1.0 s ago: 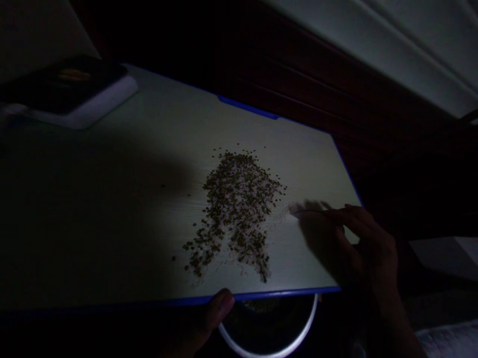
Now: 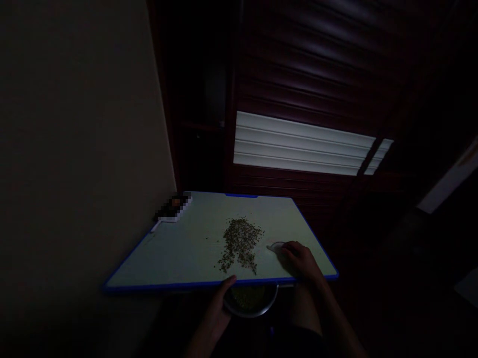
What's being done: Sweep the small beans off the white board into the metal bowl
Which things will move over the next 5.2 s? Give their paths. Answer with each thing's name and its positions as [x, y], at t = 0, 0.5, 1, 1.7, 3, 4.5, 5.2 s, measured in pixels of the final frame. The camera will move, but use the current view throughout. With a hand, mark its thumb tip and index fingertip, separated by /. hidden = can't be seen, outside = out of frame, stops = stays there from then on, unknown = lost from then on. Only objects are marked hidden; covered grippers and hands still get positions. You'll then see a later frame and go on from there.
clear plastic scraper: [276, 247] [282, 242] [288, 238] [286, 241] [268, 243] [266, 261] [266, 254]

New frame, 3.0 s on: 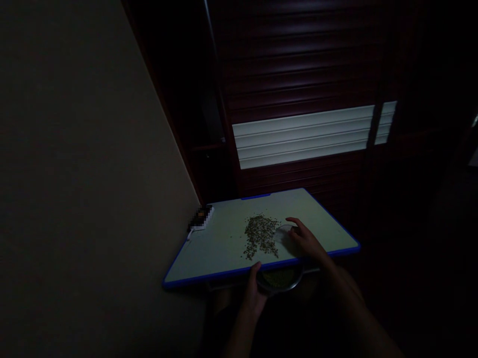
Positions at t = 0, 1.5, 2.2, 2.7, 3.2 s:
clear plastic scraper: [285, 230] [286, 245] [286, 240] [286, 243] [286, 245]
right hand: [287, 231]/[286, 224] [290, 242]/[288, 240] [292, 237]/[290, 233] [291, 239]/[290, 236] [290, 242]/[289, 239]

